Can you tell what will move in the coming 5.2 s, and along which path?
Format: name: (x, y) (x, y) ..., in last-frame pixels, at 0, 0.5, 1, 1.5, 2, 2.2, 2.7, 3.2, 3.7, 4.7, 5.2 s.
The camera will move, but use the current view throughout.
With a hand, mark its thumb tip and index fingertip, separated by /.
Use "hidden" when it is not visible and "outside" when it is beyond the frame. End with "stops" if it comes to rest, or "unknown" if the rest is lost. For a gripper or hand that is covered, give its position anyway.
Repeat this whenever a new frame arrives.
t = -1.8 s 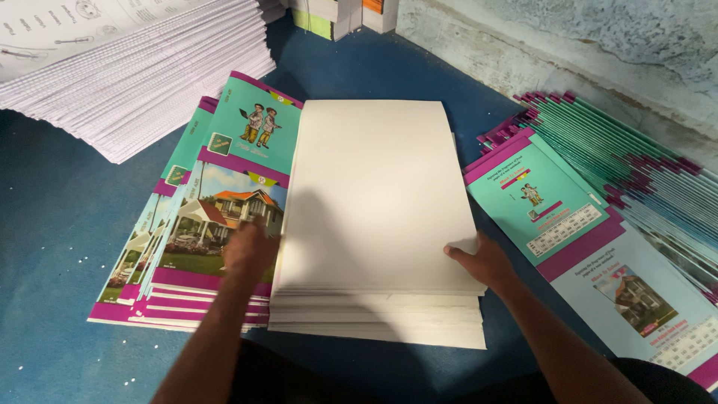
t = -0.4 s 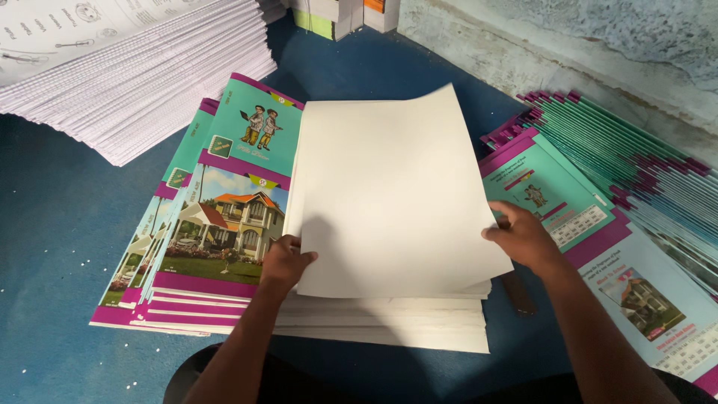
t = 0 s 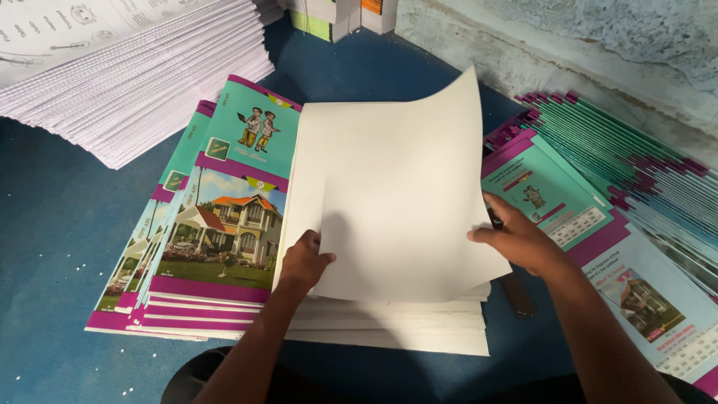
teal and purple printed cover sheet: (404, 202) (400, 205) (403, 180) (384, 175) (385, 184) (383, 189) (382, 192) (382, 193) (381, 191) (373, 183) (367, 185)
brown wooden creasing block: (517, 294) (517, 294) (517, 294) (517, 294) (517, 294) (517, 294) (517, 294) (517, 294) (517, 294) (517, 294) (509, 276)
left hand: (335, 257)/(319, 243) (334, 258)/(337, 231) (360, 226)/(361, 232) (353, 228)/(353, 238) (349, 247)/(313, 227) (348, 254)/(325, 240) (342, 254)/(321, 235) (338, 249)/(345, 232) (363, 263)/(350, 240) (358, 269)/(375, 220) (352, 268)/(370, 220)
right hand: (466, 235)/(475, 191) (408, 251)/(440, 201) (382, 273)/(396, 225) (388, 216)/(399, 181) (384, 225)/(405, 183) (379, 231)/(399, 189) (373, 234)/(394, 189) (373, 238)/(391, 198) (373, 241)/(388, 202) (501, 250)/(500, 232) (498, 285)/(507, 273)

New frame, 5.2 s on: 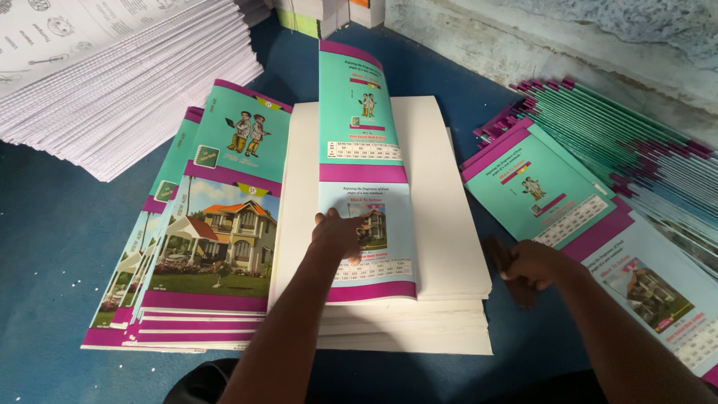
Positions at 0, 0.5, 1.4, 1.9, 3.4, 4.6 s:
teal and purple printed cover sheet: (365, 182) (365, 181) (367, 186) (367, 195) (376, 217) (372, 203)
brown wooden creasing block: (509, 270) (474, 216) (407, 218) (403, 182) (407, 126) (405, 169)
left hand: (353, 267)/(369, 218) (353, 267)/(365, 220) (358, 273)/(370, 222) (360, 285)/(370, 229) (371, 302)/(376, 257) (373, 268)/(372, 236)
right hand: (502, 276)/(511, 264) (485, 224)/(475, 199) (426, 231)/(409, 210) (422, 197)/(407, 178) (416, 136)/(417, 122) (415, 180)/(405, 162)

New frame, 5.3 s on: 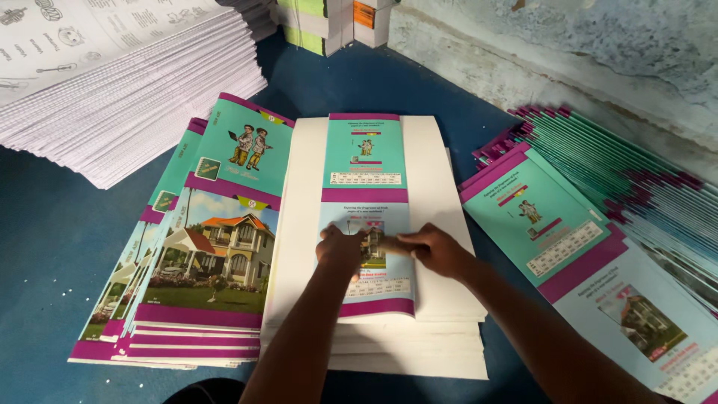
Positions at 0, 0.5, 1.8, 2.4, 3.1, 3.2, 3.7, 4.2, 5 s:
teal and purple printed cover sheet: (365, 202) (365, 199) (360, 194) (359, 196) (343, 191) (343, 191) (319, 177) (249, 177) (234, 200)
brown wooden creasing block: (403, 246) (409, 286) (422, 303) (482, 273) (507, 296) stops
left hand: (355, 281)/(367, 230) (352, 275)/(363, 227) (347, 254)/(354, 231) (416, 271)/(384, 232) (372, 249)/(360, 223) (369, 242)/(357, 219) (327, 208)/(317, 192) (214, 199)/(209, 196) (164, 260)/(151, 244)
right hand: (413, 255)/(399, 237) (422, 287)/(402, 272) (428, 298)/(406, 286) (471, 266)/(473, 254) (469, 247)/(482, 245) (455, 247)/(472, 254) (447, 261)/(461, 248) (448, 259)/(463, 246) (449, 256)/(472, 246)

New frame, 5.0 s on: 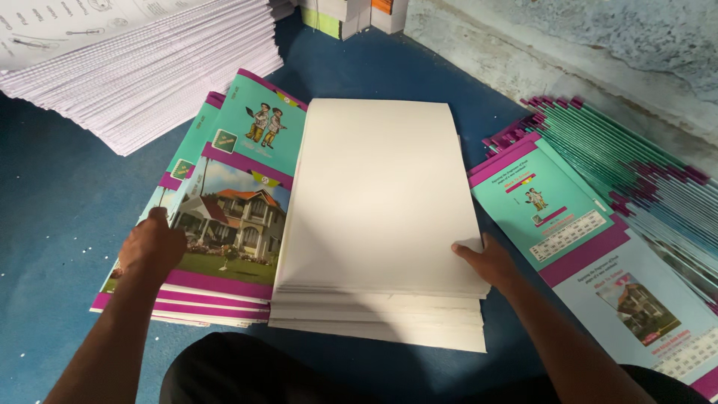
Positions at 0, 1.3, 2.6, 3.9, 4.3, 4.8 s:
teal and purple printed cover sheet: (380, 193) (389, 189) (395, 203) (382, 179) (386, 186) (385, 193)
left hand: (174, 234)/(162, 218) (292, 232)/(281, 233) (332, 263)/(323, 236) (349, 213)/(346, 225) (350, 231)/(329, 225) (345, 239)/(326, 226)
right hand: (453, 247)/(476, 238) (486, 221)/(485, 207) (436, 231)/(465, 185) (385, 212)/(394, 180) (388, 214)/(406, 179) (381, 221)/(400, 184)

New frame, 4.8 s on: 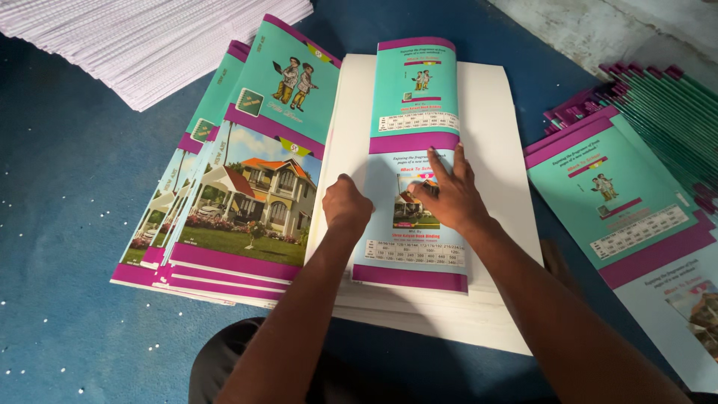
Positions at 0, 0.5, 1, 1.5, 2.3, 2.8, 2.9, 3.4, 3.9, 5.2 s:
teal and purple printed cover sheet: (414, 160) (415, 165) (414, 165) (410, 164) (401, 158) (397, 157) (397, 158) (400, 159) (403, 163) (407, 184)
brown wooden creasing block: (558, 265) (558, 265) (558, 265) (558, 265) (558, 265) (556, 269) (559, 257) (518, 196) (472, 207) (457, 106)
left hand: (370, 207)/(351, 192) (360, 201)/(357, 186) (372, 206)/(368, 195) (378, 226)/(376, 198) (393, 216)/(392, 181) (395, 232)/(386, 181) (394, 232)/(386, 180) (398, 234)/(388, 183) (403, 240)/(392, 190) (406, 269)/(398, 207)
right hand: (409, 190)/(432, 151) (407, 199)/(426, 159) (404, 203)/(426, 169) (411, 207)/(428, 173) (537, 234)/(537, 220) (528, 276)/(536, 266) (525, 260)/(533, 252) (485, 216)/(478, 187) (455, 230)/(441, 205) (459, 142)/(454, 117)

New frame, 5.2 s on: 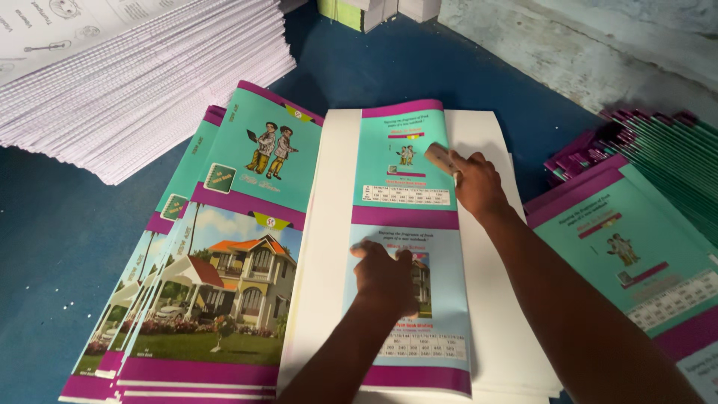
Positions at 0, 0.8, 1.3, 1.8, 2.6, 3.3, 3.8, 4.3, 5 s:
teal and purple printed cover sheet: (406, 226) (410, 238) (410, 234) (406, 223) (399, 204) (397, 201) (395, 193) (392, 191) (389, 194)
brown wooden creasing block: (447, 162) (450, 131) (451, 140) (447, 176) (443, 249) (450, 309) (452, 308) (451, 321) (529, 298)
left hand: (411, 319)/(399, 250) (415, 325)/(398, 266) (413, 323)/(399, 261) (412, 311)/(398, 243) (402, 279)/(388, 226) (397, 272)/(386, 220) (397, 264)/(386, 214) (401, 247)/(387, 216) (436, 261)/(407, 223)
right hand: (459, 176)/(451, 151) (456, 139)/(441, 116) (462, 155)/(458, 129) (459, 187)/(448, 166) (461, 253)/(439, 233) (465, 306)/(441, 287) (466, 305)/(441, 288) (467, 316)/(440, 302) (518, 294)/(520, 275)

